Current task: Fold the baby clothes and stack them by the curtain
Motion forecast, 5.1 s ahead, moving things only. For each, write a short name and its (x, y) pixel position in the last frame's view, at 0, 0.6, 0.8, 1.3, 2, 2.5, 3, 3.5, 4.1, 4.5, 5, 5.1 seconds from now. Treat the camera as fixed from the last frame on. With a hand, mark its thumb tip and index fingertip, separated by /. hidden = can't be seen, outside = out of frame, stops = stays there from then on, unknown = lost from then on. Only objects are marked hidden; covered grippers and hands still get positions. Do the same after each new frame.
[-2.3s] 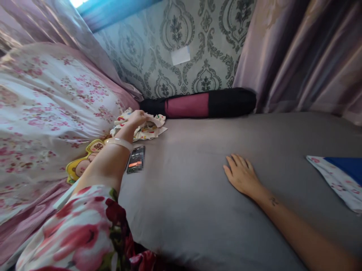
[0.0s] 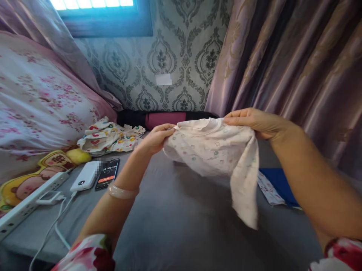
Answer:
white long-sleeved baby shirt: (212, 149) (188, 170) (196, 136) (197, 132) (198, 138) (198, 139) (193, 138) (185, 183) (186, 191) (186, 191) (186, 175) (186, 174)
left hand: (177, 130)/(178, 129) (174, 136)/(169, 138) (177, 118)/(177, 118) unknown
right hand: (222, 120)/(222, 124) (220, 143)/(220, 145) (226, 118)/(224, 119) (224, 113)/(221, 117) (221, 124)/(222, 127) (219, 115)/(221, 119) (218, 119)/(217, 122) (213, 135)/(213, 138) (200, 158)/(200, 158) (194, 155)/(196, 155) (193, 147)/(195, 147) (193, 146)/(195, 146)

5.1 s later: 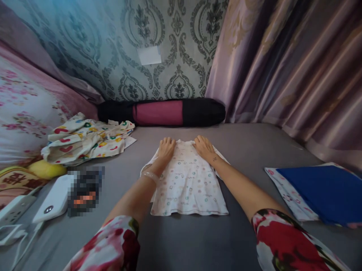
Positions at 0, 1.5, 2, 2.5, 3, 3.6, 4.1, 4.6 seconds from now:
left hand: (173, 144)/(173, 144) (190, 153)/(188, 146) (193, 151)/(193, 147) (212, 155)/(212, 150) (214, 158)/(212, 149) (216, 159)/(214, 150) (220, 160)/(215, 150) (220, 162)/(215, 149)
right hand: (194, 144)/(196, 143) (227, 156)/(229, 160) (230, 170)/(230, 170) (242, 165)/(244, 167) (258, 156)/(259, 152) (261, 159)/(252, 152) (244, 155)/(241, 150) (227, 155)/(230, 152)

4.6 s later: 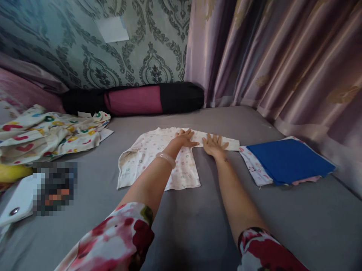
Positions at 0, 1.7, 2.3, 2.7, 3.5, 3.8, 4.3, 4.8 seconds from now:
left hand: (199, 145)/(194, 133) (125, 166)/(122, 166) unknown
right hand: (205, 138)/(209, 135) (169, 135)/(174, 129) (141, 141)/(142, 136) (139, 144)/(141, 137) (140, 141)/(144, 134) (138, 143)/(142, 135) (139, 142)/(144, 134) (140, 143)/(145, 134)

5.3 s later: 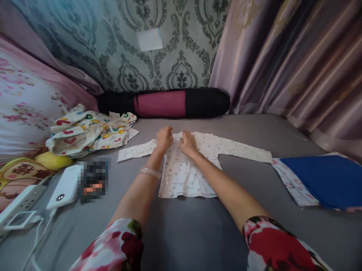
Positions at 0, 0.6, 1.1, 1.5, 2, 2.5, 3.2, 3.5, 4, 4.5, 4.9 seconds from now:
left hand: (170, 134)/(173, 130) (182, 143)/(181, 135) (163, 171)/(161, 173) (167, 180)/(163, 183) (160, 181)/(157, 183) (189, 167)/(191, 162) (198, 171)/(190, 159) (208, 180)/(190, 160) (187, 165)/(188, 158) (185, 168)/(189, 160) (204, 175)/(205, 166)
right hand: (181, 139)/(182, 132) (197, 138)/(199, 132) (222, 170)/(223, 173) (222, 182)/(224, 184) (227, 183)/(228, 184) (200, 175)/(195, 164) (193, 147)/(196, 140) (194, 139)/(198, 132) (190, 155)/(193, 145) (191, 192)/(191, 174) (221, 158)/(215, 157)

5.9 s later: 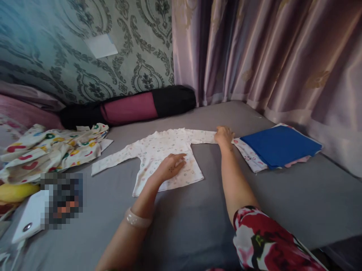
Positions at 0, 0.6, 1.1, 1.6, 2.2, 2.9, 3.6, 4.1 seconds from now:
left hand: (184, 163)/(187, 156) (189, 142)/(186, 134) (190, 142)/(186, 130) unknown
right hand: (219, 132)/(215, 129) (218, 135)/(217, 135) (210, 120)/(212, 120) (192, 120)/(192, 121) (168, 130)/(165, 135) (181, 129)/(178, 130) (180, 139)/(178, 131) (188, 142)/(183, 139)

